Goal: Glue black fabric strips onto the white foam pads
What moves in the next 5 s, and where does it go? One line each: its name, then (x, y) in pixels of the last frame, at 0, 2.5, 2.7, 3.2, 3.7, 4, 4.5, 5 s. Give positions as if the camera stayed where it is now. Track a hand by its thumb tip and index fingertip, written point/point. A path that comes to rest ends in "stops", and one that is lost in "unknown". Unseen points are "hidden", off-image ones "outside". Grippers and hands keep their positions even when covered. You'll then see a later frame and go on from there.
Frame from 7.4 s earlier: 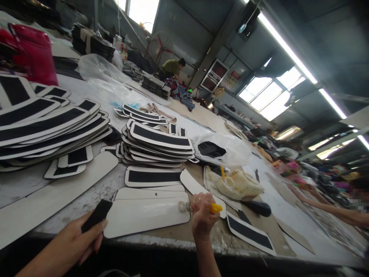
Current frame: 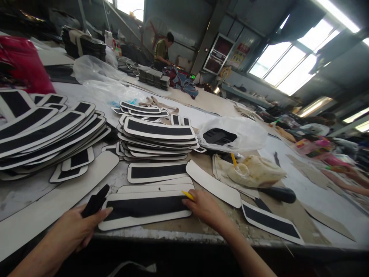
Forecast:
yellow-handled glue brush: (191, 199) (203, 199) (207, 201) (212, 230) (216, 252) (218, 254) (218, 258) (246, 241)
bunch of black fabric strips: (96, 203) (95, 202) (90, 205) (69, 225) (34, 261) (18, 269) (60, 244) (105, 200)
white foam pad: (146, 209) (146, 209) (149, 210) (146, 223) (143, 248) (142, 253) (150, 248) (197, 222)
black fabric strip: (146, 208) (145, 206) (149, 209) (146, 222) (143, 246) (143, 251) (150, 246) (197, 222)
white foam pad with dark spots: (156, 189) (156, 189) (156, 189) (156, 189) (156, 189) (156, 189) (156, 189) (144, 200)
left hand: (115, 206)/(91, 227) (113, 207)/(100, 223) (108, 208)/(92, 227) (95, 226)/(86, 242) (70, 263)/(78, 257) (61, 266)/outside (93, 240)/outside (116, 201)/(107, 200)
right hand: (185, 201)/(188, 204) (198, 194)/(199, 202) (195, 194)/(197, 204) (193, 206)/(200, 216) (204, 222)/(203, 220) (204, 228)/(202, 223) (205, 228)/(202, 230) (231, 219)/(233, 227)

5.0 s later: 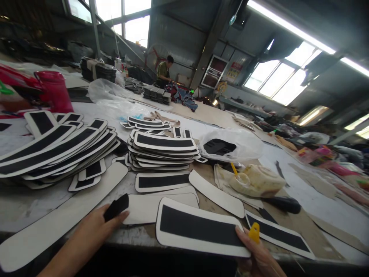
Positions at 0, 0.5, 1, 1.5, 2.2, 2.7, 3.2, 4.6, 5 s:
yellow-handled glue brush: (249, 248) (251, 240) (204, 181) (179, 218) (160, 213) (203, 205) (212, 202) (140, 261) (145, 270)
bunch of black fabric strips: (116, 208) (105, 222) (103, 225) (110, 231) (110, 232) (109, 233) (110, 232) (95, 269) (103, 270)
white foam pad: (202, 229) (210, 210) (158, 183) stops
black fabric strip: (202, 229) (210, 210) (158, 183) stops
white foam pad with dark spots: (151, 209) (155, 231) (155, 233) (161, 223) (159, 219) (159, 221) (161, 221) stops
white foam pad: (167, 193) (157, 210) (164, 211) (159, 234) stops
left hand: (127, 208)/(118, 208) (124, 229)/(116, 238) (122, 228)/(115, 236) (127, 228)/(116, 251) (126, 229)/(116, 251) (126, 230)/(117, 256) (129, 231)/(118, 253) (113, 259)/(122, 271) (122, 269)/outside
right hand: (234, 226)/(236, 235) (240, 214)/(244, 221) (196, 176)/(203, 185) (197, 189)/(185, 210) (172, 190)/(163, 208) (207, 191)/(201, 204) (210, 190)/(205, 204) (116, 241)/(130, 242) (119, 249)/(134, 253)

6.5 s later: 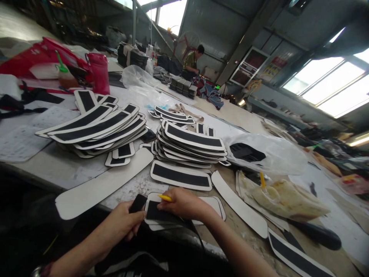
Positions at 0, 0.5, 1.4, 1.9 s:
yellow-handled glue brush: (170, 200) (168, 198) (213, 204) (212, 203)
black fabric strip: (182, 219) (184, 217) (176, 208) (177, 207)
left hand: (152, 209)/(141, 221) (154, 200)/(142, 217) (156, 201)/(142, 216) (156, 201)/(144, 213)
right hand: (160, 209)/(170, 212) (160, 205)/(169, 208) (205, 203)/(207, 205) (204, 202)/(206, 206)

